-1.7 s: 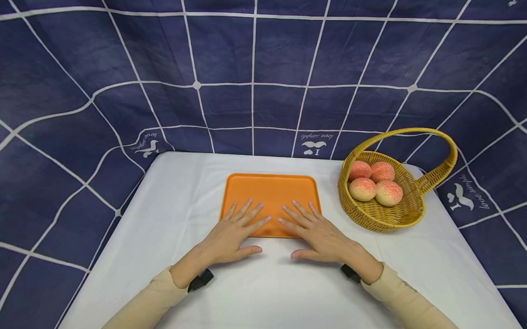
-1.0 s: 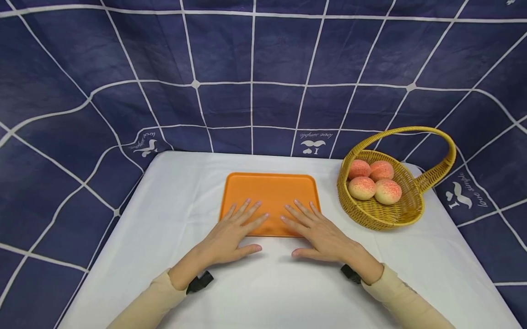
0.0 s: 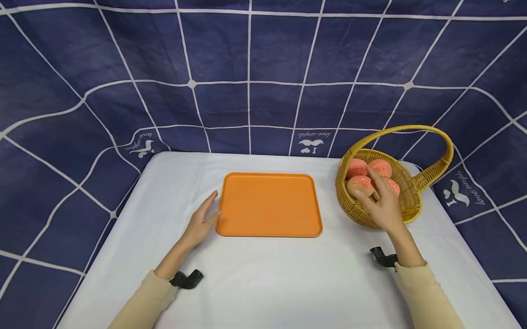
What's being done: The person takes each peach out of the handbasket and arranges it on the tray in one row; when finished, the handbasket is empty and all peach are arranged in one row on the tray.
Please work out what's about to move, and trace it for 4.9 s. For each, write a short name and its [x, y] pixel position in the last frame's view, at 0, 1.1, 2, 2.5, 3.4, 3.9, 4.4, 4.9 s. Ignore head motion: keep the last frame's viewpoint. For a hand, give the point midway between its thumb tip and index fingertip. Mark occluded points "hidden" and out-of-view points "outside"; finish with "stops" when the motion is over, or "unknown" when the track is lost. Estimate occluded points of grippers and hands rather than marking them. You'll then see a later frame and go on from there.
pink and cream peach: [360, 186] [360, 186] [359, 186] [359, 186] [370, 182] [375, 189] [313, 184] [257, 179]
right hand: [360, 179] [370, 176] [365, 184] [364, 184] [377, 180] [382, 189] [317, 183] [257, 177]

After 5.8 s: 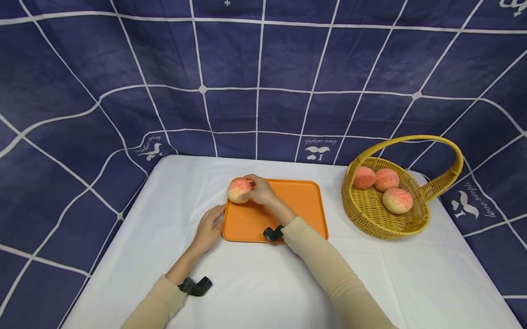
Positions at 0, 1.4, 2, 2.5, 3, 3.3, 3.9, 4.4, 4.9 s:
right hand: [236, 189] [238, 190] [268, 189] [326, 197] [397, 186] [412, 187] [411, 192] [404, 196] [400, 198]

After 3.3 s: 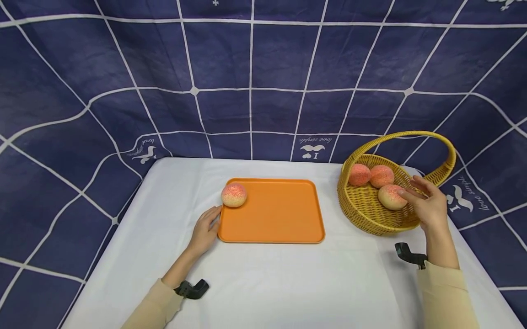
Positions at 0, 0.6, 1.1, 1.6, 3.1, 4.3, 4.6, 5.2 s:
pink and cream peach: [392, 196] [392, 196] [392, 196] [390, 196] [362, 188] [266, 190] [262, 192] [259, 194]
right hand: [407, 183] [406, 187] [399, 191] [395, 194] [368, 185] [263, 187] [259, 189] [256, 190]

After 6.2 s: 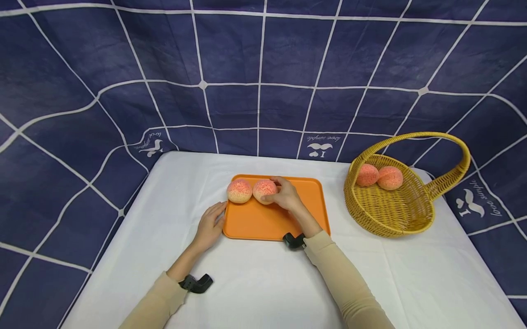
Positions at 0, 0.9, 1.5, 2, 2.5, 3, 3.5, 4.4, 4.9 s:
right hand: [263, 188] [307, 193] [381, 173] [384, 157] [376, 163] [372, 168] [370, 171] [366, 176] [372, 170]

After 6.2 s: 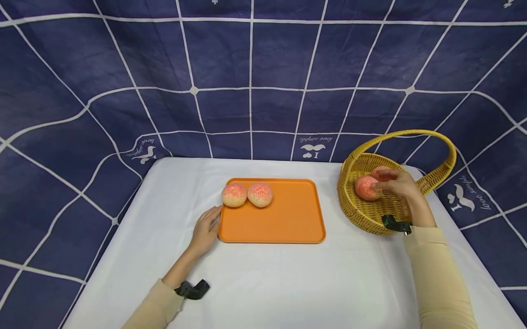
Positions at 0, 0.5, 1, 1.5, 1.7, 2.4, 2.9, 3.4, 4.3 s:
rosy pink peach: [367, 188] [369, 190] [371, 186] [381, 182] [377, 185] [308, 185] [290, 192] [287, 194] [284, 195]
right hand: [372, 180] [369, 186] [372, 182] [385, 179] [382, 181] [310, 182] [290, 188] [286, 190] [284, 192]

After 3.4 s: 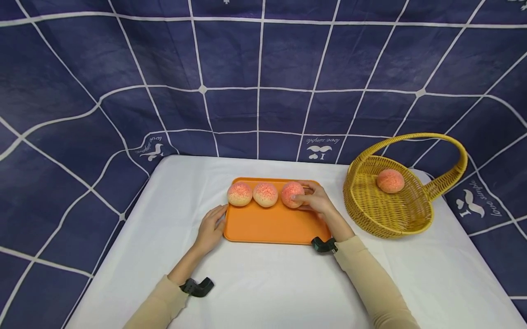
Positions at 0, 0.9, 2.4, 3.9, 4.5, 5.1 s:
rosy pink peach: [390, 181] [390, 181] [390, 181] [389, 180] [392, 173] [398, 171]
right hand: [292, 191] [290, 192] [401, 162] [395, 179] [398, 172] [405, 168]

